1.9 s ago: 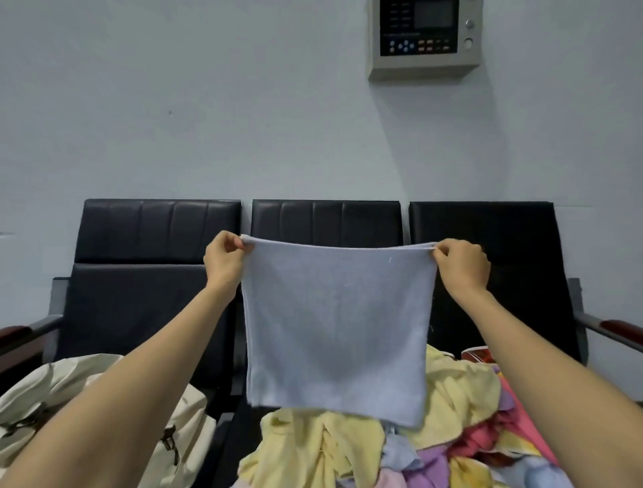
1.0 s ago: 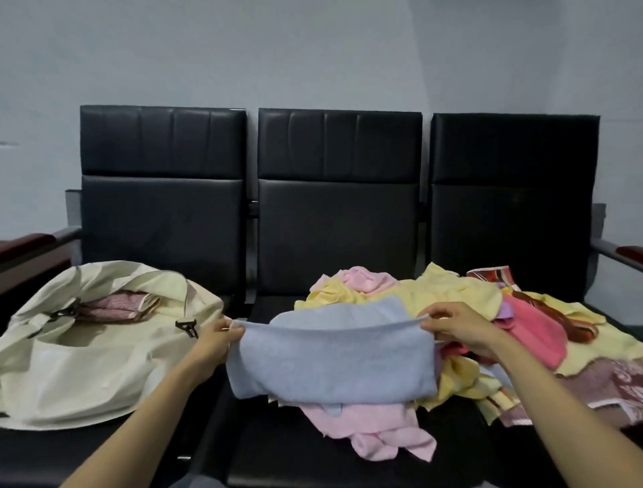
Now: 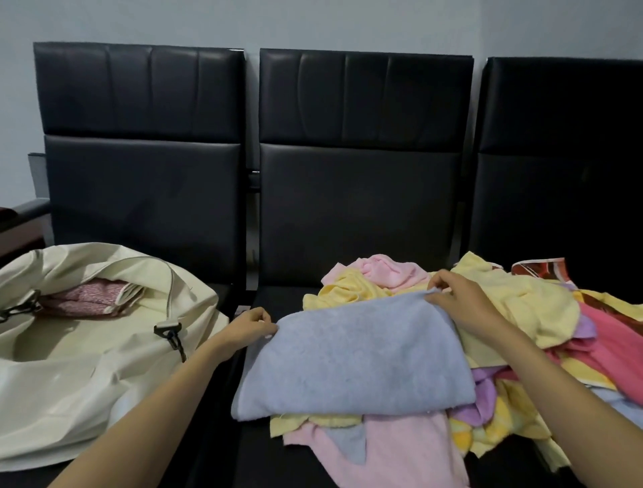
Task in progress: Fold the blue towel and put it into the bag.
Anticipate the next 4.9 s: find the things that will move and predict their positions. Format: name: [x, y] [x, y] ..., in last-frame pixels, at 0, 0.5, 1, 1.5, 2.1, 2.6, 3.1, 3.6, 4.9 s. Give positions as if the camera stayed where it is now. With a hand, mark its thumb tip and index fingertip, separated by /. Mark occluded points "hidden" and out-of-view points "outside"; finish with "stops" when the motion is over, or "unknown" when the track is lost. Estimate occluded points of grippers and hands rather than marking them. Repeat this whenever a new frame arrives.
light blue towel: [354, 359] [354, 349] [357, 354] [356, 355] [362, 355] [359, 345] [405, 296] [384, 314] [402, 418]
left hand: [278, 329]/[268, 330] [274, 297]/[264, 303] [283, 332]/[301, 326] [276, 331]/[278, 317] [294, 330]/[318, 316] [256, 300]/[259, 297] [244, 213]/[247, 217] [248, 245]/[246, 256] [427, 331]/[396, 323]
right hand: [426, 294]/[430, 295] [440, 289]/[442, 289] [439, 289]/[440, 289] [444, 288]/[445, 287] [455, 285]/[453, 283] [466, 278]/[465, 276] [623, 228]/[605, 225] [537, 256]/[532, 254] [431, 350]/[420, 369]

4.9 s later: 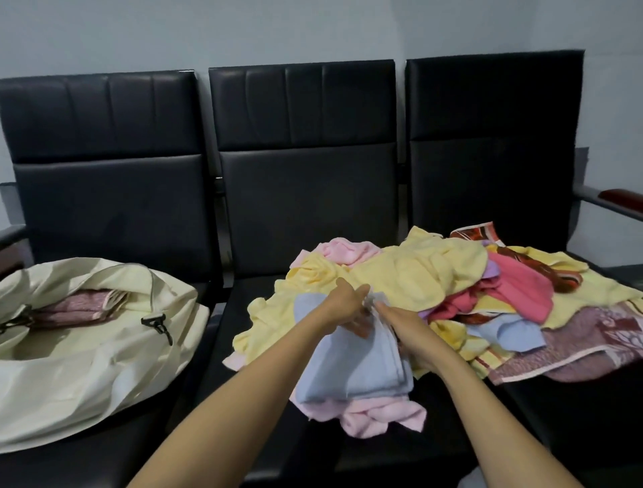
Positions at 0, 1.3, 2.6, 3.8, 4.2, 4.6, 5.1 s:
light blue towel: [354, 357] [366, 301] [339, 295] [110, 295] [86, 327] [72, 334] [47, 337]
left hand: [366, 287]/[346, 287] [381, 266]/[375, 264] [302, 302]/[312, 264] [57, 298]/[62, 298] unknown
right hand: [370, 301]/[365, 319] [389, 301]/[384, 304] [378, 315]/[372, 284] [134, 279]/[146, 263] [101, 327]/[103, 306] [80, 344]/[96, 324] [53, 351]/[65, 330]

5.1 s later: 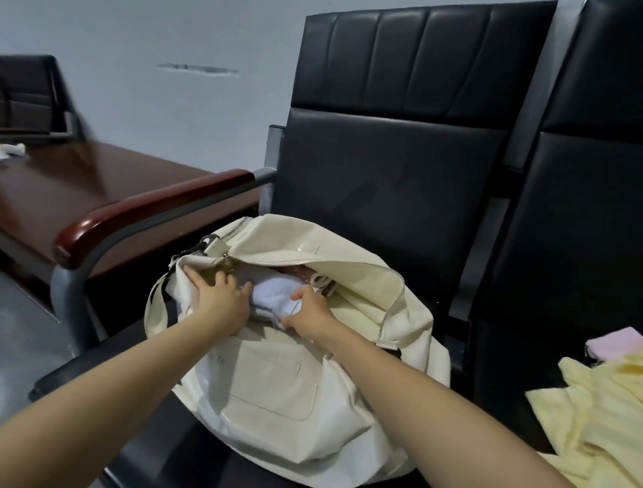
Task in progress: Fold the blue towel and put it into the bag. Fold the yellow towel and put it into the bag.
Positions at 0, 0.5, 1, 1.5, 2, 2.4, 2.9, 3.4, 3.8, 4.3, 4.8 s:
yellow towel with label: [593, 423] [593, 423] [593, 423] [593, 423] [618, 442] outside outside outside outside outside outside
left hand: [239, 300]/[244, 275] [260, 324]/[278, 286] [318, 291]/[321, 291] outside outside outside outside outside outside outside outside
right hand: [280, 321]/[290, 299] [292, 319]/[288, 305] [390, 296]/[373, 289] outside outside outside outside outside outside outside outside

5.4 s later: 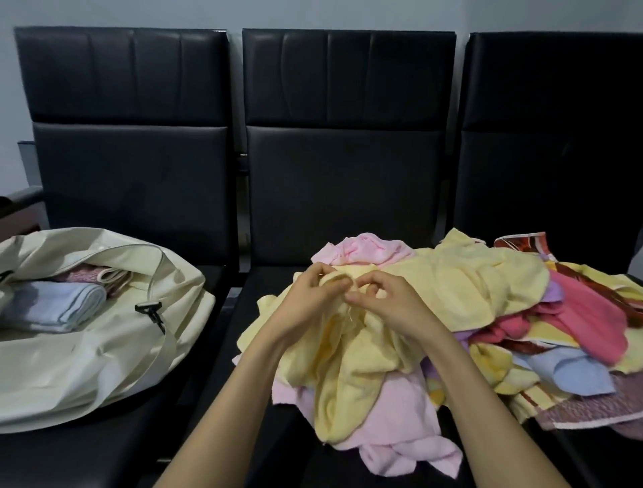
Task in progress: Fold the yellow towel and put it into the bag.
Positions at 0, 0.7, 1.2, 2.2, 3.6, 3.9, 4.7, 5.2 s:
yellow towel with label: [352, 347] [352, 335] [355, 340] [344, 347] [337, 264] [343, 248] [367, 254] [336, 218]
left hand: [353, 281]/[346, 282] [316, 254]/[320, 259] [364, 290]/[360, 286] [357, 278]/[352, 275] [237, 164]/[236, 168] [217, 119]/[216, 126] [208, 61]/[192, 71] [179, 57]/[164, 65]
right hand: [344, 291]/[348, 288] [396, 291]/[376, 270] [374, 278]/[374, 269] [356, 291]/[350, 288] [484, 267]/[462, 269] [534, 179]/[532, 168] [568, 73]/[537, 70] [524, 83]/[533, 89]

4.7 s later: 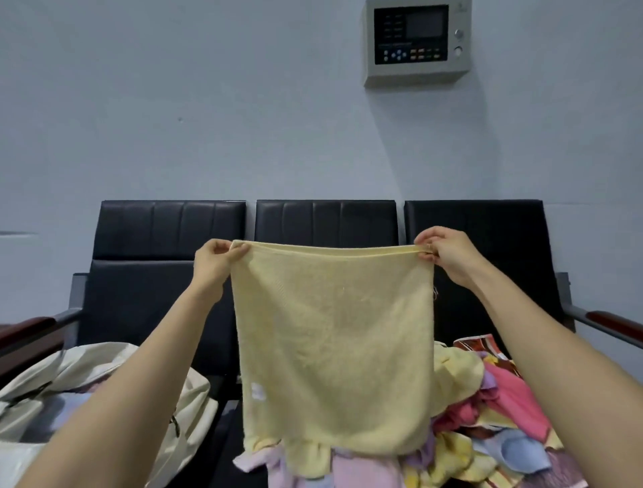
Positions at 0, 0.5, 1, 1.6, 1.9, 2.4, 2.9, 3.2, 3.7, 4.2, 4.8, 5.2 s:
yellow towel with label: [337, 347] [317, 325] [332, 352] [320, 418] [321, 455] [320, 435] [323, 436] [331, 424] [328, 424] [320, 433] [317, 387] [327, 355]
left hand: [250, 244]/[239, 247] [236, 244]/[226, 246] [243, 253]/[239, 253] [227, 373]/[224, 380] [236, 420]/[237, 426] [244, 392]/[246, 397] [260, 421]/[251, 419] [338, 380]/[333, 373] [327, 396]/[301, 393] [262, 414]/[249, 416] [243, 365]/[243, 351] [233, 325]/[233, 331]
right hand: [431, 247]/[414, 246] [406, 254]/[412, 256] [410, 247]/[415, 249] [418, 374]/[418, 369] [405, 416]/[402, 411] [376, 373]/[377, 373] [372, 370]/[375, 366] [369, 359]/[371, 357] [374, 357]/[377, 354] [379, 367]/[383, 366] [392, 333]/[387, 332] [419, 297]/[412, 294]

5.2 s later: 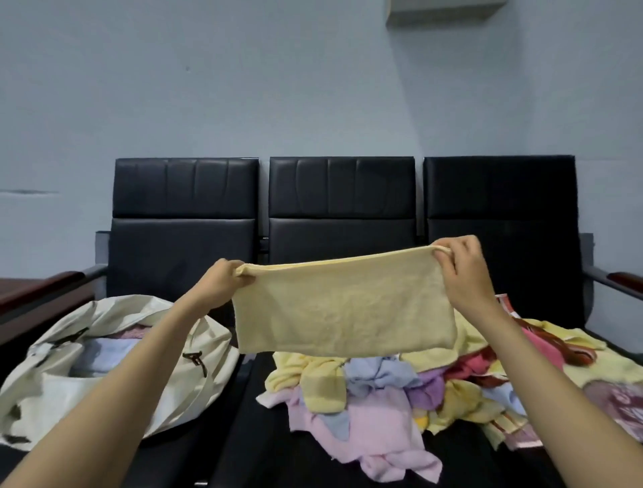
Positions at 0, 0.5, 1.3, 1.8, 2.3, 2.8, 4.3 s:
yellow towel with label: [345, 305] [340, 349] [367, 402] [375, 401] [373, 402] [383, 383] [326, 355]
left hand: [252, 276]/[252, 282] [257, 306]/[253, 319] [364, 334]/[363, 341] [359, 366]/[356, 364] [350, 383]/[323, 378] [378, 338]/[371, 348] [299, 363]/[299, 336]
right hand: [439, 250]/[432, 248] [418, 300]/[414, 305] [394, 369]/[387, 371] [396, 380]/[403, 351] [405, 386]/[408, 363] [405, 372]/[413, 366] [353, 363]/[354, 334]

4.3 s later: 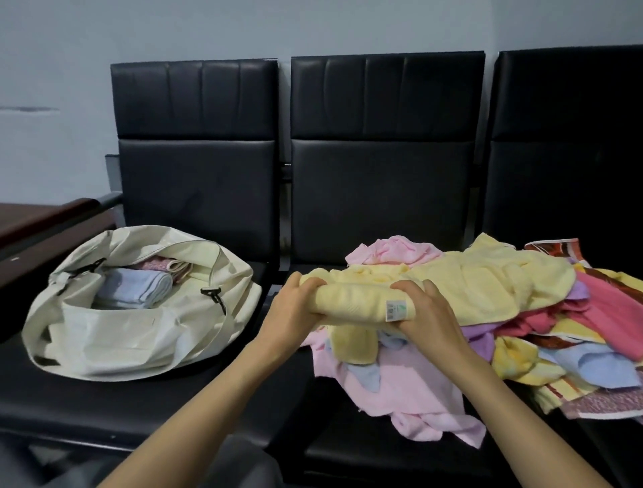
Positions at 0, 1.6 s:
yellow towel with label: [357, 304] [109, 316]
left hand: [325, 311]/[325, 281] [53, 309]/[44, 295]
right hand: [389, 316]/[391, 283] [125, 311]/[130, 312]

